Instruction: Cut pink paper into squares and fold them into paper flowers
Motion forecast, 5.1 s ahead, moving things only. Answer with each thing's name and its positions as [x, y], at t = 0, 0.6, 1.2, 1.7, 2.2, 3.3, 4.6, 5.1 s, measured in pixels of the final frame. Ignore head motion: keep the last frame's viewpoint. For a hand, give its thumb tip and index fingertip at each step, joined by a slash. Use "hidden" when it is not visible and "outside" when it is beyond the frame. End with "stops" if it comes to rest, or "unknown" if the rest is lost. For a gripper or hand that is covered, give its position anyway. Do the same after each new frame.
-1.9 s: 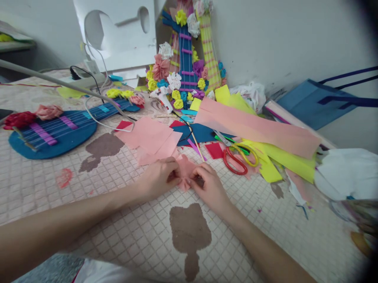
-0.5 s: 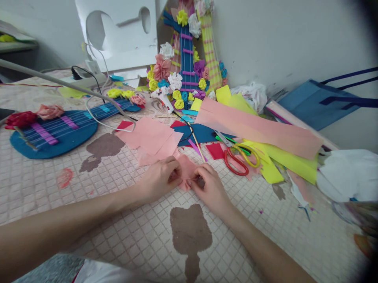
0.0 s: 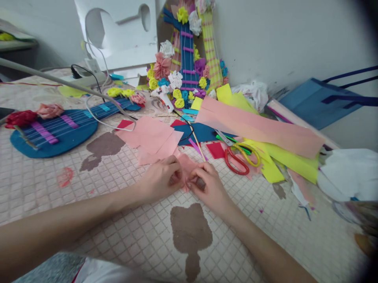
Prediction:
left hand: [179, 182]/[178, 179] [181, 198]/[180, 179] [176, 174]/[178, 174] [182, 184]/[184, 183] [183, 187]/[183, 181] [184, 186]/[186, 184] [188, 188]/[183, 183] [173, 163]/[177, 162]
right hand: [192, 182]/[191, 183] [189, 188]/[191, 183] [186, 188]/[191, 181] [190, 186]/[192, 179] [191, 183]/[192, 179] [193, 179]/[192, 180] [204, 172]/[205, 168] [205, 170]/[202, 168]

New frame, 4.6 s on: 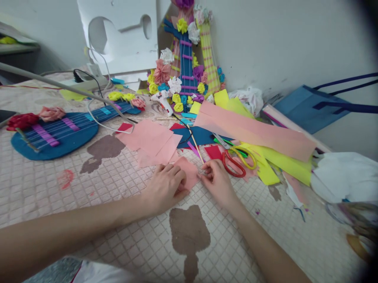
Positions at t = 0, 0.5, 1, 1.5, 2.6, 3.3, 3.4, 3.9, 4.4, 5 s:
small pink paper square: [187, 172] [184, 176] [184, 174] [183, 176] [183, 179] [188, 165] [188, 166] [182, 174] [183, 176] [184, 177]
left hand: [187, 191]/[182, 186] [172, 166]/[176, 165] [173, 167]/[176, 169] [173, 165]/[176, 162] [174, 165]/[179, 162] [180, 178]/[179, 172] [178, 175]/[175, 170] [175, 172]/[176, 166] [170, 163]/[170, 159] [170, 176]/[173, 174]
right hand: [202, 174]/[203, 170] [204, 173]/[201, 170] [204, 168]/[196, 167] [195, 162]/[195, 162] [192, 167]/[192, 163] [199, 162]/[202, 166] [197, 167]/[199, 165] [198, 169]/[195, 167] [193, 175]/[197, 170] [201, 175]/[197, 171]

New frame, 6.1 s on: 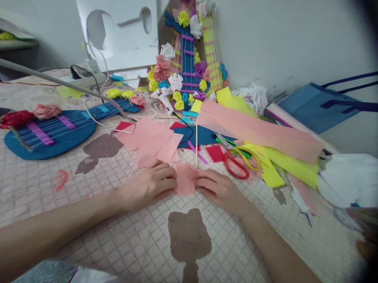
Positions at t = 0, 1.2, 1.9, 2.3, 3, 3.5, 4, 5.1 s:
left hand: [175, 189]/[175, 191] [173, 189]/[175, 191] [172, 185]/[173, 187] [171, 183]/[172, 187] [173, 181]/[170, 186] [171, 183]/[170, 187] [170, 182]/[175, 183] [167, 183]/[174, 186]
right hand: [200, 188]/[195, 188] [196, 194]/[193, 195] [197, 188]/[195, 192] [197, 187]/[196, 191] [196, 186]/[196, 191] [194, 186]/[197, 192] [195, 186]/[193, 187] [197, 187]/[190, 187]

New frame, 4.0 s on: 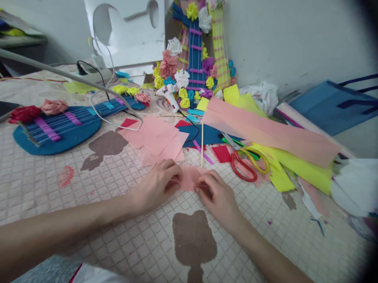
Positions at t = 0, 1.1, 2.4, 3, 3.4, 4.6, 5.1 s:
small pink paper square: [190, 178] [189, 179] [188, 179] [188, 179] [193, 167] [197, 180] [197, 182]
left hand: [175, 183]/[180, 183] [172, 183]/[179, 187] [177, 170]/[179, 166] [180, 174]/[180, 172] [195, 170]/[186, 168] [184, 177]/[182, 181] [185, 183]/[188, 185]
right hand: [200, 187]/[198, 188] [202, 188]/[196, 188] [204, 179]/[205, 178] [204, 177]/[204, 178] [192, 189]/[196, 185] [215, 187]/[207, 180] [209, 195]/[204, 198]

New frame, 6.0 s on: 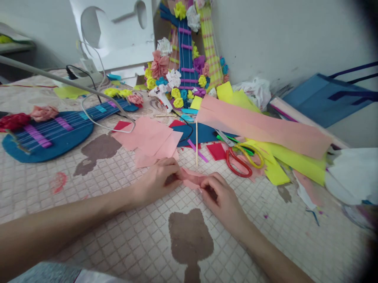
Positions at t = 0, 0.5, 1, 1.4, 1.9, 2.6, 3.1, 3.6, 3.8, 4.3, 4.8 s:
left hand: [179, 180]/[180, 182] [180, 179]/[179, 182] [180, 179]/[178, 182] [181, 179]/[178, 181] [180, 179]/[178, 181] [178, 178]/[184, 180] [178, 180]/[182, 177] [179, 179]/[188, 177] stops
right hand: [205, 189]/[203, 192] [203, 187]/[203, 191] [204, 188]/[204, 191] [204, 187]/[204, 191] [203, 185]/[203, 191] [204, 187]/[199, 188] [203, 186]/[203, 185] [201, 188]/[196, 181] [201, 188]/[197, 181] [204, 184]/[197, 181] [201, 192]/[195, 185]

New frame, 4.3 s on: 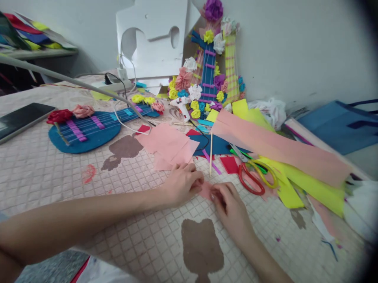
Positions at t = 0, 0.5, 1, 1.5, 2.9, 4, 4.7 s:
right hand: [217, 196]/[210, 191] [215, 203]/[209, 195] [216, 195]/[215, 198] [215, 195]/[215, 200] [217, 198]/[216, 202] [218, 198]/[218, 194] [215, 202]/[208, 197]

